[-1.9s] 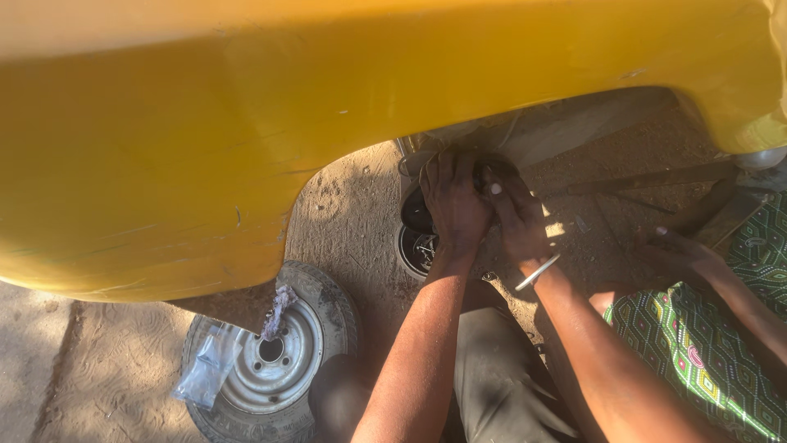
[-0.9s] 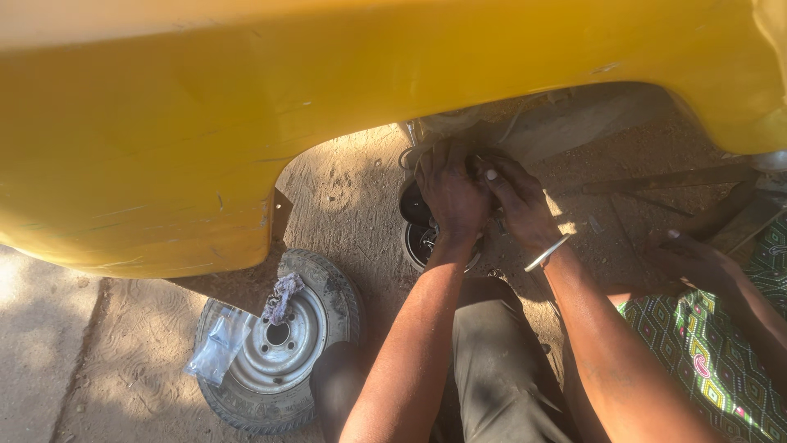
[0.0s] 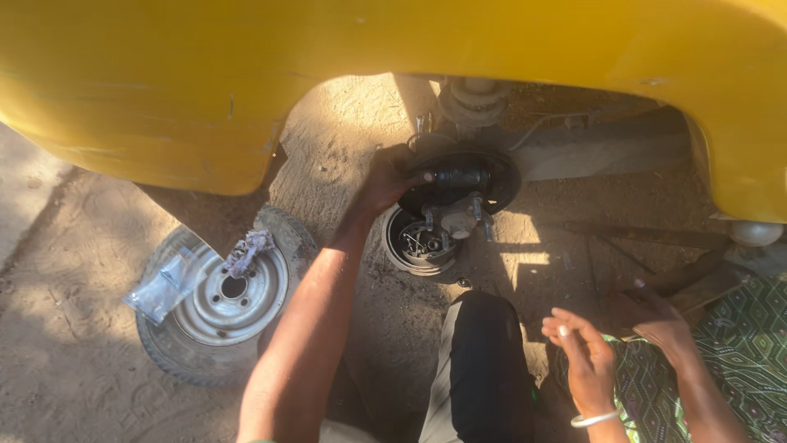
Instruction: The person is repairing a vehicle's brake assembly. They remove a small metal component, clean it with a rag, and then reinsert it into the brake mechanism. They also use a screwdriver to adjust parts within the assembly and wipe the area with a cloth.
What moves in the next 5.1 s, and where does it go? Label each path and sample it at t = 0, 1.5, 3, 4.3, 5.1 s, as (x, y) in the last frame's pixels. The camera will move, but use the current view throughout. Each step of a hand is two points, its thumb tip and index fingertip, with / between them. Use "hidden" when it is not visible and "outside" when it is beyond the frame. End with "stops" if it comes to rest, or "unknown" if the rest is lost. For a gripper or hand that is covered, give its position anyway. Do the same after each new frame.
white and purple rag: (247, 252) (247, 252) (247, 252) (262, 280) (432, 156)
long green-handled screwdriver: hidden (510, 318) (506, 278) (490, 338) (524, 305)
left hand: (431, 180)/(425, 162) (242, 356)/(224, 358) (274, 285)/(277, 283) (241, 264)/(250, 262) (456, 183)/(462, 158)
right hand: (558, 329)/(553, 325) (499, 254)/(490, 231) (464, 362)/(459, 349) (503, 383)/(504, 368) (541, 372)/(546, 349)

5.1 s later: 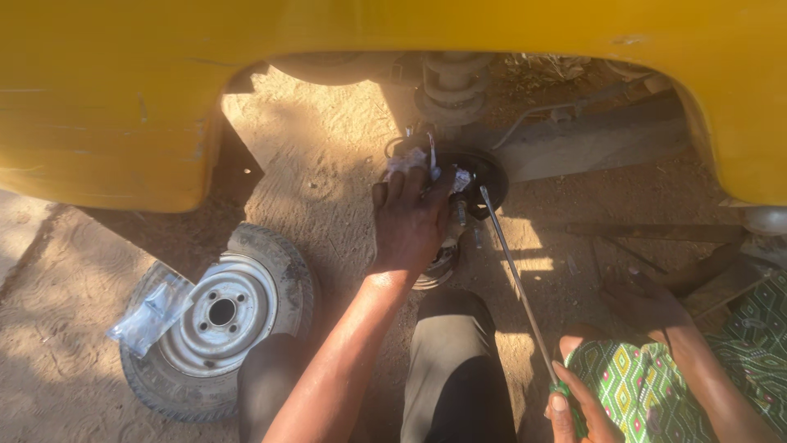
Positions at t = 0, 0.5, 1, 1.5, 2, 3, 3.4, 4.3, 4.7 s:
white and purple rag: (418, 167) (353, 313) (386, 399) (492, 348) (408, 424) (231, 423) (293, 374) (409, 169) (413, 172)
torn scrap of white and purple rag: hidden hidden hidden outside (197, 354) (221, 336) stops
long green-handled screwdriver: (532, 322) hidden hidden hidden hidden (488, 420) (490, 414) (588, 314) (537, 304)
left hand: (448, 195)/(452, 167) (321, 289)/(332, 273) (358, 360)/(384, 331) outside (178, 352)/(188, 353) (221, 400)/(239, 393) (294, 384)/(288, 357) (402, 208)/(407, 186) (393, 182)/(404, 164)
right hand: (558, 399)/(561, 371) (519, 365)/(533, 339) (406, 375)/(412, 345) (510, 329)/(509, 316) (395, 389)/(398, 386) (500, 392)/(500, 382) outside (654, 436)/(629, 398) outside/(614, 371)

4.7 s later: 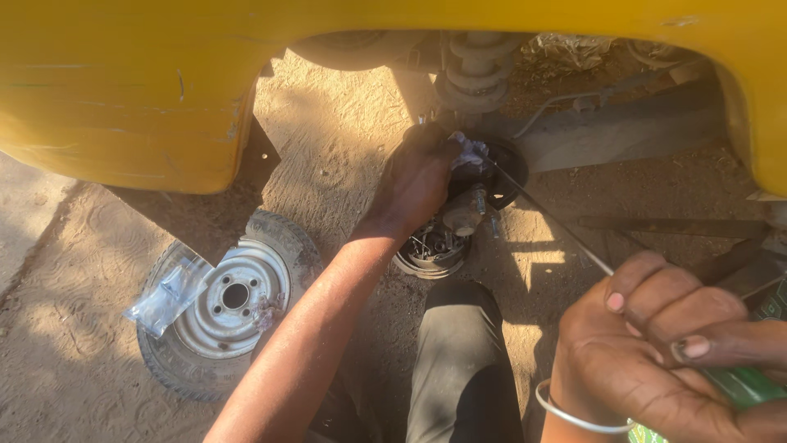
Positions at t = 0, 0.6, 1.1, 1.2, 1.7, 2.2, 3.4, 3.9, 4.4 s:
white and purple rag: (469, 151) (462, 154) (474, 153) (464, 158) (460, 159) (471, 152) (473, 155) (472, 141) (457, 138)
long green-handled screwdriver: (609, 271) (639, 292) (638, 262) (643, 270) (615, 279) (626, 248) (629, 281) (627, 259) (605, 239)
right hand: (758, 439)/(688, 338) outside/(713, 372) outside/(720, 328) outside/(729, 325) (723, 326)/(705, 358) (755, 341)/(694, 339) outside/(741, 351) (776, 380)/(697, 307) (770, 322)/(690, 284)

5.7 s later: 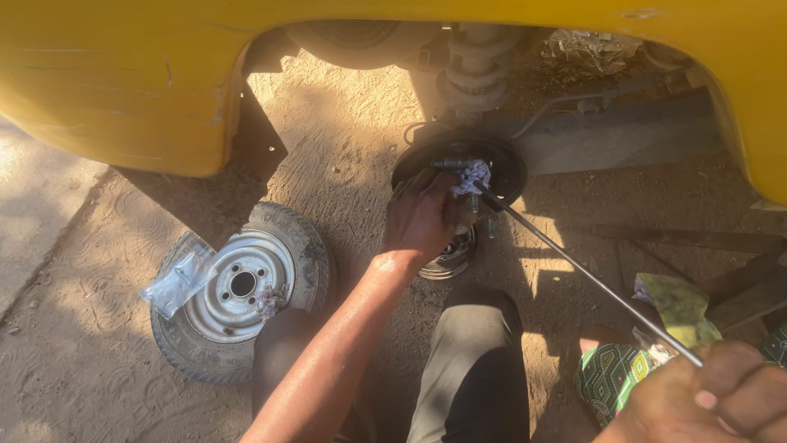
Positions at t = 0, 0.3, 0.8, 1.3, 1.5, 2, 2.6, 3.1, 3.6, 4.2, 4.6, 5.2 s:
white and purple rag: (471, 177) (465, 181) (463, 192) (496, 156) (491, 153) (462, 173) (476, 140) (478, 153) (468, 142) (456, 141) (449, 153) (462, 150)
long green-handled screwdriver: (633, 310) (650, 293) (618, 295) (689, 319) (671, 300) (680, 293) (649, 289) (662, 298) (629, 263) (453, 292) (432, 298) (378, 294)
left hand: (448, 198)/(456, 182) (453, 190)/(447, 177) (448, 198)/(447, 188) (470, 187)/(474, 161) (479, 194)/(481, 162) (435, 183)/(438, 171) (470, 184)/(478, 162) (464, 156)/(467, 126) (449, 160)/(454, 140) (428, 166)/(435, 152) (431, 184)/(431, 180) (447, 183)/(438, 184)
right hand: outside/(749, 396) outside/(752, 358) outside/(716, 342) outside/(773, 387) outside/(747, 365) outside/(758, 381) (760, 384)/(710, 348) (773, 388)/(711, 345) outside/(718, 319) (444, 426)/(435, 390) (378, 408)/(394, 396) (304, 395)/(322, 392)

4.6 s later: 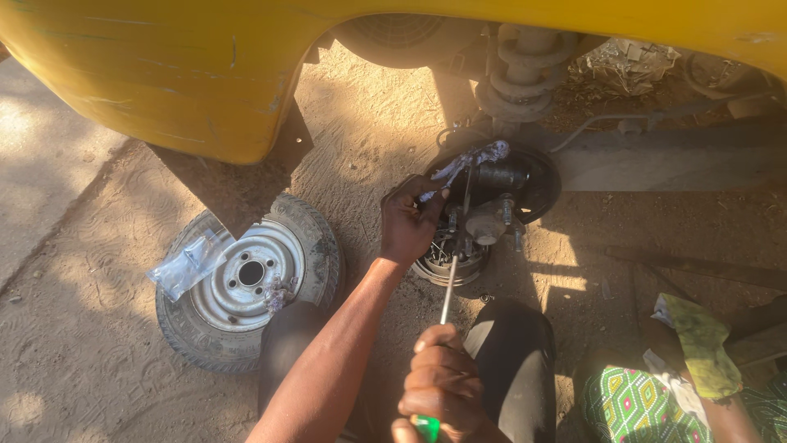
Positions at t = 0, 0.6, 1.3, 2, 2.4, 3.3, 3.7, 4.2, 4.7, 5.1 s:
white and purple rag: (467, 164) (481, 161) (460, 251) (440, 178) (453, 183) (454, 183) (462, 190) (470, 221) (427, 216) (406, 220)
long green-handled screwdriver: (446, 305) (390, 297) (435, 366) (465, 339) (479, 324) (503, 282) (384, 311) (453, 333) (407, 328) (444, 333)
left hand: (446, 192)/(446, 188) (464, 193)/(453, 193) (443, 251)/(455, 262) (434, 190)/(436, 158) (451, 191)/(442, 180) (449, 197)/(443, 186) (444, 205)/(445, 196) (479, 283)/(484, 311) (452, 257)/(461, 273) (455, 248)/(471, 269)
right hand: (387, 413)/(403, 402) (309, 394)/(328, 393) outside outside/(461, 429) outside/(500, 422) (641, 439)/(582, 366) (329, 407)/(348, 383) (384, 415)/(398, 395) (329, 420)/(351, 401) (389, 414)/(418, 424)

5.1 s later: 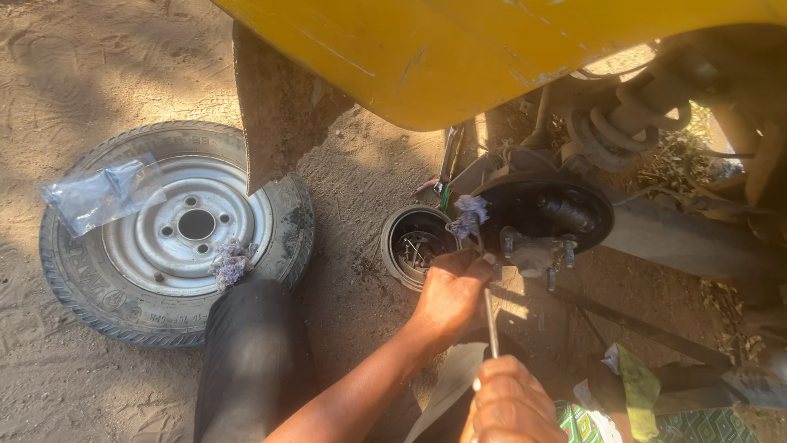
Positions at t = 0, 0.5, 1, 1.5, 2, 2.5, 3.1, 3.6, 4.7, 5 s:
white and purple rag: (469, 217) (492, 212) (480, 236) (481, 251) (453, 237) (488, 253) (531, 272) (549, 235) (564, 255) (571, 253)
long green-handled screwdriver: (493, 336) (507, 343) (477, 351) (496, 359) (523, 363) (533, 374) (557, 405) (545, 385) stops
left hand: (495, 255)/(497, 277) (509, 250)/(503, 270) (475, 274)/(478, 286) (480, 273)/(480, 285) (454, 237)/(463, 247) (478, 260)/(485, 266) (525, 279)/(526, 278) (551, 242)/(559, 246) (568, 297)/(559, 330) (572, 293)/(566, 328)
right hand: (457, 416)/(480, 427) (464, 410)/(485, 440) (441, 436)/(454, 431) outside/(483, 417) (548, 414)/(529, 384) (542, 430)/(537, 399) outside outside outside/(546, 421) (530, 442)/(548, 414)

